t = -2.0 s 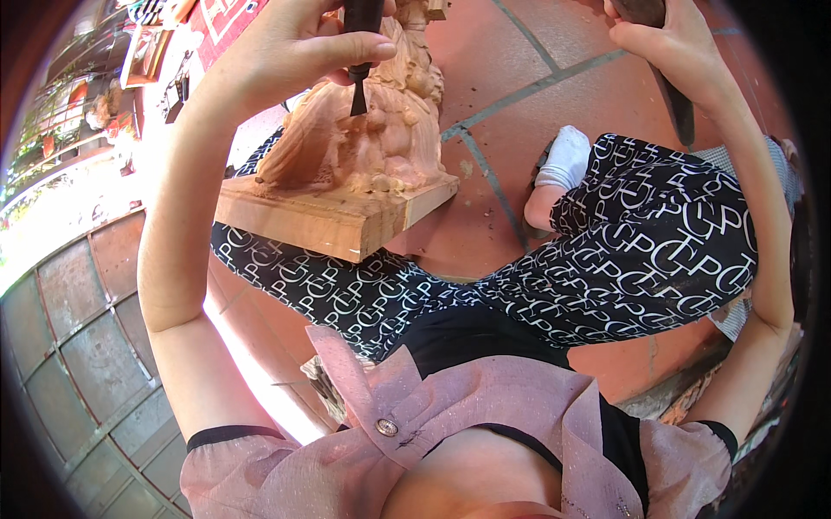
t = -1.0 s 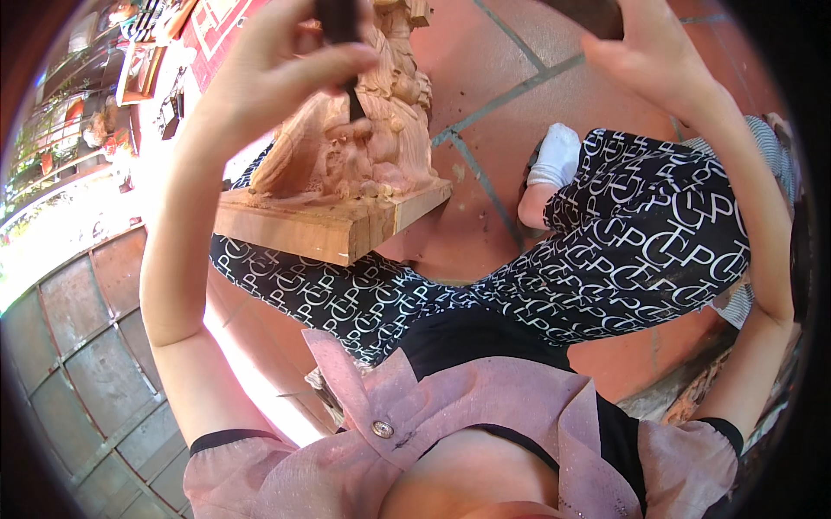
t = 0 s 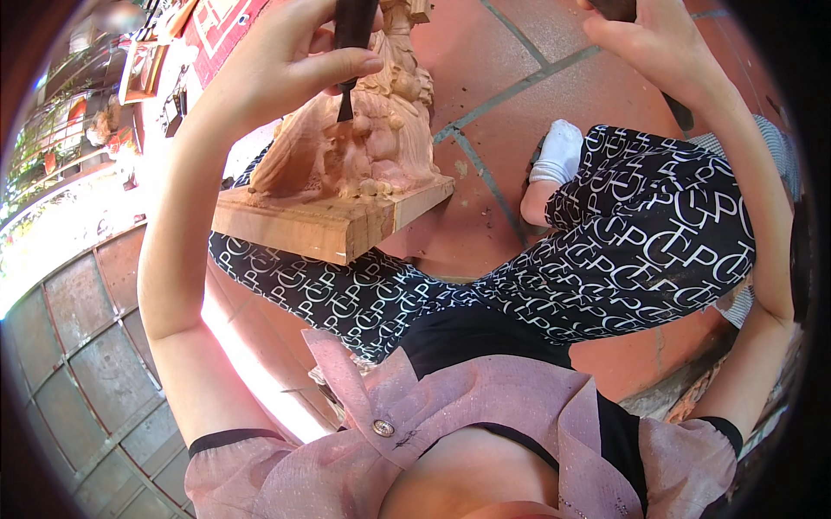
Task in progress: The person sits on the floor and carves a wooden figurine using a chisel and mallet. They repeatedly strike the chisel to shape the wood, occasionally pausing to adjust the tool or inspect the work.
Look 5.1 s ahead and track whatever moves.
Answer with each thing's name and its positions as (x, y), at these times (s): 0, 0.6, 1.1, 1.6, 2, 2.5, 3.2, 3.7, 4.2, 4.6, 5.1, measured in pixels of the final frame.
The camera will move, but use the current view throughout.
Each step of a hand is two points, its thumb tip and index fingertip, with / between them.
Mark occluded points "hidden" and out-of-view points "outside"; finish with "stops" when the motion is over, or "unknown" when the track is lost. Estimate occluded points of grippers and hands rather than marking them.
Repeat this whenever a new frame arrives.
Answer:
dark-handled chisel: (352, 42) (353, 45) (362, 46) (233, 82) (227, 126) (259, 99) (321, 60) (312, 58) (232, 96) (261, 85) (260, 86)
long wooden mallet: (613, 9) (612, 6) (580, 11) outside outside outside outside outside outside outside outside
left hand: (371, 64)/(368, 14) (380, 51)/(379, 3) (376, 66)/(372, 20) (247, 82)/(242, 58) (254, 124)/(239, 92) (282, 108)/(272, 73) (334, 90)/(333, 46) (327, 82)/(321, 40) (224, 32)/(248, 20) (201, 29)/(230, 41) (211, 32)/(235, 44)
right hand: (586, 19)/outside (581, 22)/outside (567, 28)/outside (578, 17)/outside (555, 32)/outside (545, 16)/outside outside outside outside outside (543, 14)/outside

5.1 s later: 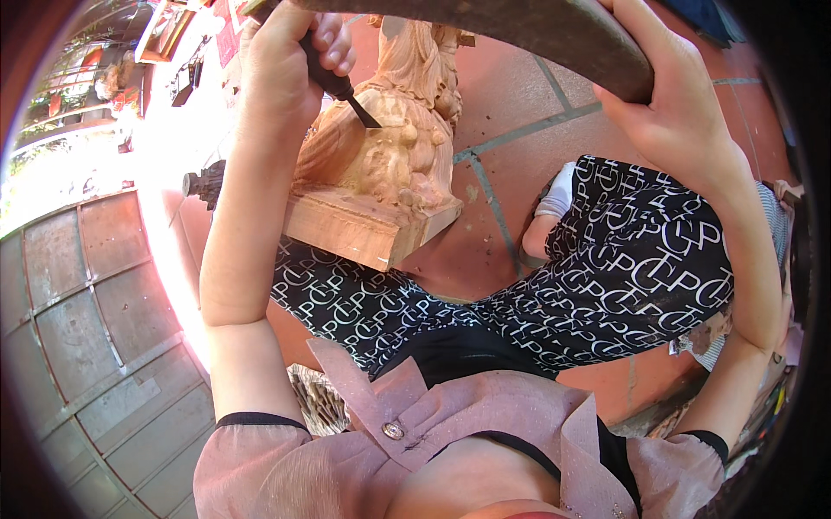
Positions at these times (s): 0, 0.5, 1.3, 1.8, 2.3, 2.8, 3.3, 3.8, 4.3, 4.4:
dark-handled chisel: (318, 67) (309, 78) (279, 149) (288, 106) (512, 189) (504, 147) (468, 130) (461, 129) (442, 134) (464, 152)
long wooden mallet: (519, 23) (508, 24) (485, 24) (488, 24) outside outside outside (698, 64) (606, 116) (636, 89)
left hand: outside/(306, 17) (285, 11)/(278, 53) (329, 137)/(317, 132) (335, 83)/(318, 84) (613, 230)/(658, 182) (581, 180)/(600, 176) (536, 148)/(541, 136) (525, 136)/(528, 125) (536, 144)/(527, 132) (558, 185)/(551, 177)
right hand: (604, 76)/(578, 12) (607, 83)/(578, 18) (604, 78)/(582, 13) (602, 77)/(581, 13) (623, 69)/(608, 4) (624, 67)/(609, 17) (621, 76)/(617, 37) (624, 88)/(622, 52) (618, 89)/(606, 50) (620, 85)/(612, 43)

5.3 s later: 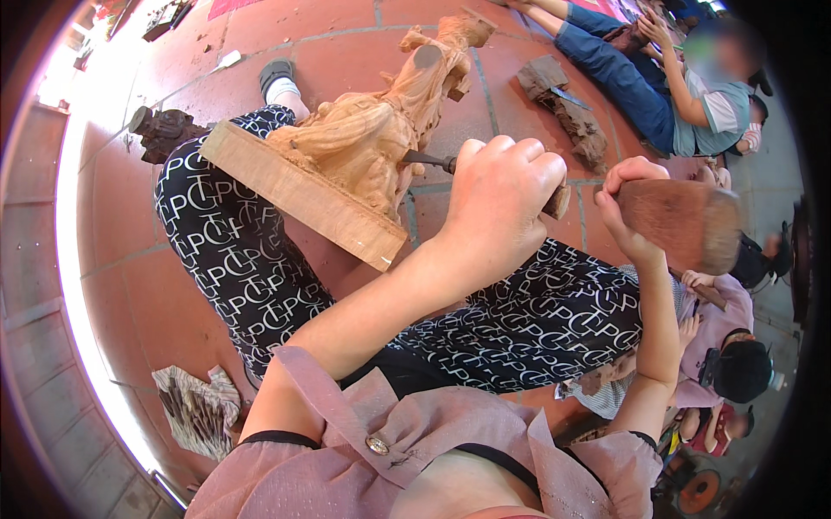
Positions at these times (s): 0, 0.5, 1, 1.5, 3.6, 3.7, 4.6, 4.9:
dark-handled chisel: (480, 175) (466, 172) (470, 189) (459, 194) (382, 80) (393, 81) (339, 152) (400, 80)
long wooden mallet: (662, 218) (581, 200) (639, 182) (645, 245) (533, 144) (534, 142) (525, 148) (545, 149)
left hand: (526, 202)/(540, 199) (526, 202)/(532, 194) (522, 217)/(533, 215) (523, 224)/(521, 225) (408, 10)/outside (415, 23)/(430, 3) (341, 149)/(289, 78) (450, 2)/outside
right hand: (599, 193)/(609, 168) (592, 192)/(595, 169) (594, 190)/(608, 161) (589, 194)/(609, 173) (580, 195)/(590, 152) (580, 195)/(591, 152) (582, 200)/(583, 158) (595, 208)/(598, 163)

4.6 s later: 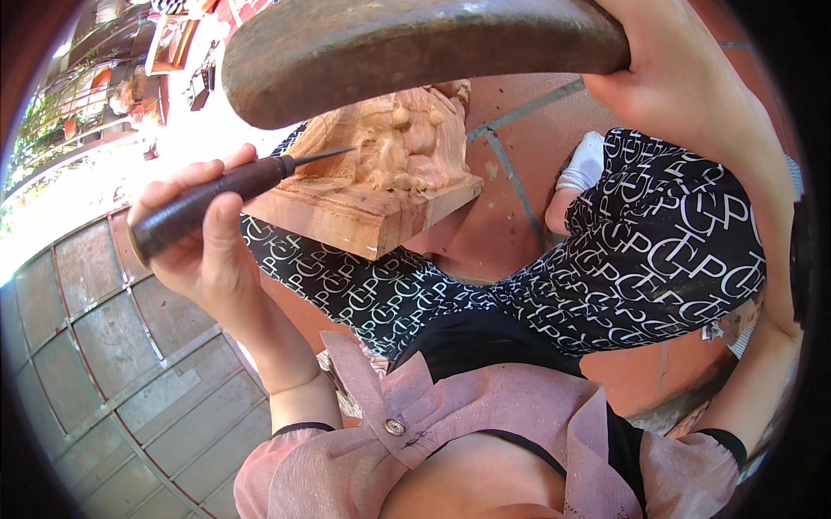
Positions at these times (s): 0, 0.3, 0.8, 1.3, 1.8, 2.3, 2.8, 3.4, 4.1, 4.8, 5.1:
dark-handled chisel: (234, 189) (255, 98) (307, 79) (330, 81) (333, 75) (264, 81) (297, 97) (295, 100) (314, 97) (336, 70) (342, 70)
long wooden mallet: (428, 45) (450, 28) (507, 15) (563, 9) (613, 10) hidden hidden (175, 37) (347, 16) (666, 59) (705, 93)
left hand: (222, 194)/(171, 182) (212, 34)/(209, 43) outside outside outside (248, 13)/(255, 3) (311, 22)/(300, 8) (330, 60)/(327, 40) (314, 4)/(305, 42) outside outside
right hand: (581, 61)/(523, 1) (608, 65)/outside outside outside outside outside outside outside (578, 30)/outside outside outside

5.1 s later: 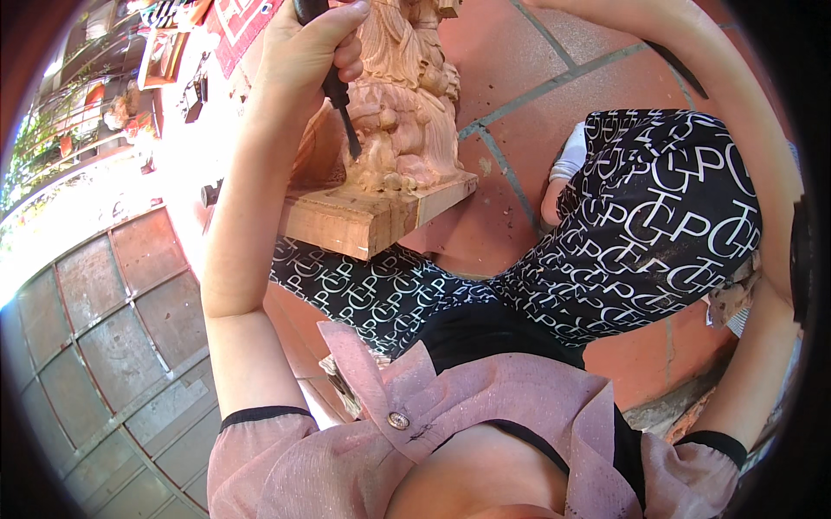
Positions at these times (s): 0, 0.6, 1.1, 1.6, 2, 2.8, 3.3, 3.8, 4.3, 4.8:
dark-handled chisel: (330, 75) (338, 76) (308, 70) (336, 73) (354, 76) (314, 71) (326, 81) (332, 84) (340, 79) (332, 81)
long wooden mallet: (675, 65) (673, 68) (668, 63) (663, 63) (613, 43) (656, 59) (641, 48) (613, 35) (685, 62) (668, 54)
left hand: (360, 4)/(342, 1) (373, 4)/(358, 3) outside outside outside/(387, 2) outside outside (356, 3)/outside (361, 11)/(348, 6) (340, 4)/(335, 9)
right hand: outside outside outside outside outside (534, 7)/outside outside outside outside outside

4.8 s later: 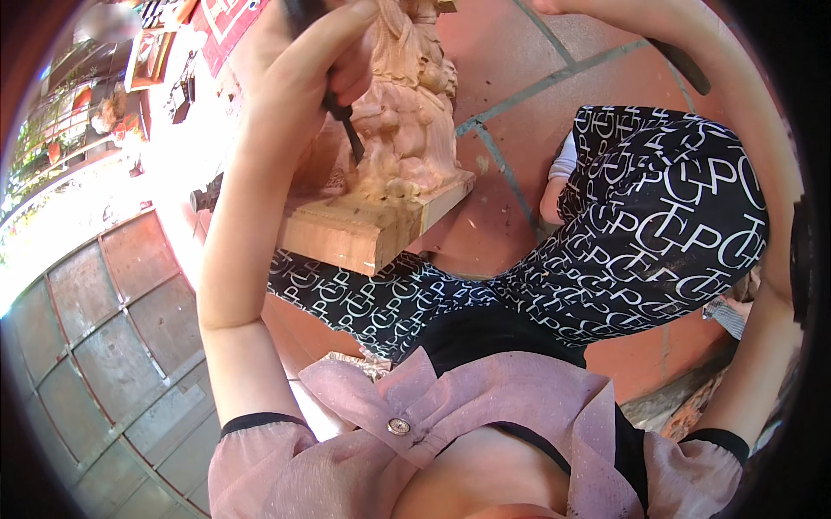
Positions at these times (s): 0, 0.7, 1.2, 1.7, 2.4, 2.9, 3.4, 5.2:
dark-handled chisel: (327, 84) (302, 73) (311, 71) (333, 81) (320, 72) (326, 77) (282, 78) (317, 92)
left hand: (335, 0)/(330, 5) outside outside outside outside outside (284, 2)/outside (343, 30)/(346, 9)

